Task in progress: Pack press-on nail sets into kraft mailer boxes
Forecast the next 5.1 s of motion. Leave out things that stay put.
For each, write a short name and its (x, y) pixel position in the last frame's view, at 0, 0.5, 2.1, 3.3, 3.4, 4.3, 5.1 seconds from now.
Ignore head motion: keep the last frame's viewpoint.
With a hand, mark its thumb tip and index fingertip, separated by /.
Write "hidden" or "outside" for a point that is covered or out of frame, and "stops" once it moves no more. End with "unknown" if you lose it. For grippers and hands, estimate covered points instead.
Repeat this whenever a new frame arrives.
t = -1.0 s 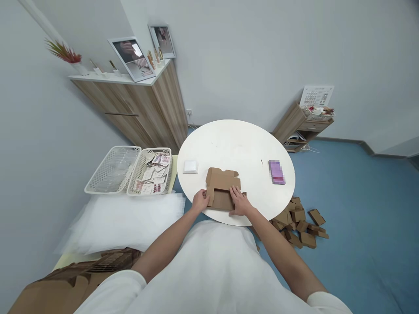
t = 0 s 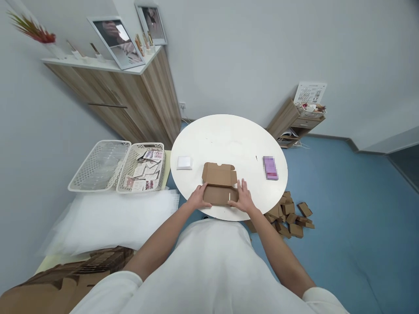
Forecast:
kraft mailer box: (219, 187) (223, 186) (238, 174) (238, 171) stops
white foam-wrapped packet: (185, 162) (185, 162) (185, 162) (185, 163) (185, 163) (226, 174) (237, 182)
right hand: (229, 202)/(239, 181) (237, 195)/(238, 191) (248, 191)/(249, 185) (195, 163)/(197, 161) (194, 163)/(196, 161) (231, 179)/(233, 176) (243, 188)/(240, 185)

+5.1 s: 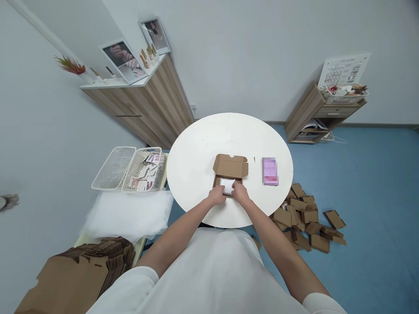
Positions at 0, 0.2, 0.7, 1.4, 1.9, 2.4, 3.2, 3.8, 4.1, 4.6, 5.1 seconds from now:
kraft mailer box: (230, 173) (230, 173) (229, 176) (228, 179) (229, 188) (227, 189) (226, 190) (226, 191) (225, 190) (225, 191) (222, 195)
left hand: (223, 198)/(226, 190) (222, 197)/(226, 190) (212, 161)/(215, 166) (204, 165)/(216, 168) (218, 189)/(219, 185) (218, 198)/(214, 184) (215, 191)/(214, 184) (213, 187)/(213, 182) (210, 183)/(213, 185) (212, 191)/(214, 187) (210, 204)/(208, 198)
right hand: (235, 193)/(232, 189) (233, 193)/(231, 189) (257, 168)/(249, 173) (252, 168)/(241, 169) (240, 191)/(240, 185) (239, 203)/(243, 190) (242, 184)/(239, 184) (241, 184)/(238, 184) (241, 185)/(238, 183) (240, 193)/(240, 185) (237, 203)/(236, 195)

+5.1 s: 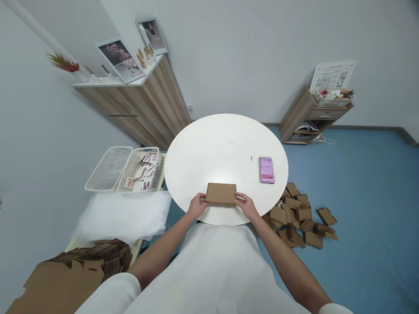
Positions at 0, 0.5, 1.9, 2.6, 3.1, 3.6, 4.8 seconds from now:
kraft mailer box: (221, 194) (216, 200) (302, 222) (296, 210) hidden hidden hidden
left hand: (210, 202)/(208, 196) (209, 212)/(204, 192) (289, 220)/(290, 210) (262, 212)/(259, 203) (193, 214)/(193, 206) (145, 221)/(146, 213) (141, 177)/(144, 178)
right hand: (236, 200)/(236, 193) (223, 212)/(229, 200) (312, 240)/(319, 235) (292, 224)/(293, 218) (215, 207)/(215, 204) (160, 200)/(162, 198) (144, 176)/(143, 175)

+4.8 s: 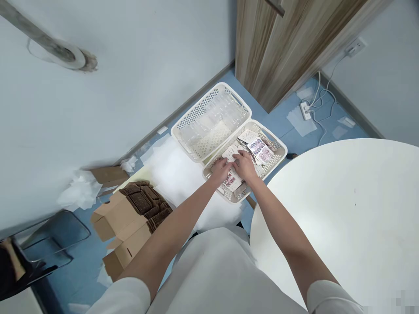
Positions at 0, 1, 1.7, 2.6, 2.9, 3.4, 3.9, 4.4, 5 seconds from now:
press-on nail card: hidden (207, 295) outside outside outside outside outside outside outside
left hand: (231, 163)/(229, 157) (210, 257)/(217, 234) outside outside outside outside outside (292, 304)/(298, 288) (285, 288)/(288, 268)
right hand: (233, 163)/(232, 156) (217, 274)/(213, 262) outside outside outside outside outside (302, 310)/(312, 300) (295, 294)/(303, 284)

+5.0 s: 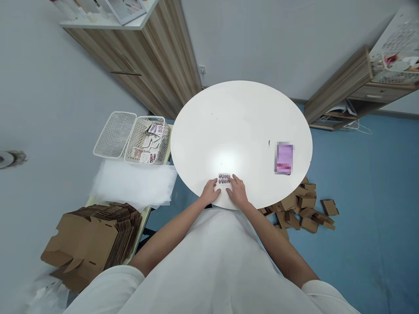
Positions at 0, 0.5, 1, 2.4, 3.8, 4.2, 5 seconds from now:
press-on nail card: (225, 180) (223, 179) (200, 169) (187, 153) stops
left hand: (219, 190)/(218, 179) (218, 192)/(218, 178) (194, 179)/(196, 167) (180, 168)/(184, 158) (130, 198)/(134, 187) (108, 179)/(111, 172) (118, 151)/(111, 143)
right hand: (228, 189)/(228, 179) (228, 186)/(231, 178) (204, 176)/(208, 169) (187, 170)/(190, 158) (141, 191)/(139, 188) (124, 159)/(123, 157) (122, 149)/(120, 148)

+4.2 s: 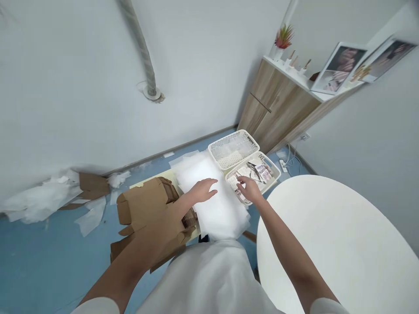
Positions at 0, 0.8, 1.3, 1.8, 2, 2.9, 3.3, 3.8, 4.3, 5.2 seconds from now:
clear plastic hinged case: hidden (221, 155) (222, 154) (230, 186) (228, 205) outside outside outside outside (318, 298)
left hand: (216, 191)/(218, 182) (220, 158)/(220, 147) (221, 156)/(219, 147) (223, 187)/(221, 182) (222, 208)/(221, 204) outside/(317, 311) outside outside outside (305, 309)/(304, 282)
right hand: (238, 184)/(235, 179) (224, 158)/(222, 155) (228, 160)/(224, 155) (237, 185)/(238, 176) (238, 207)/(238, 197) outside outside outside outside outside/(321, 307)

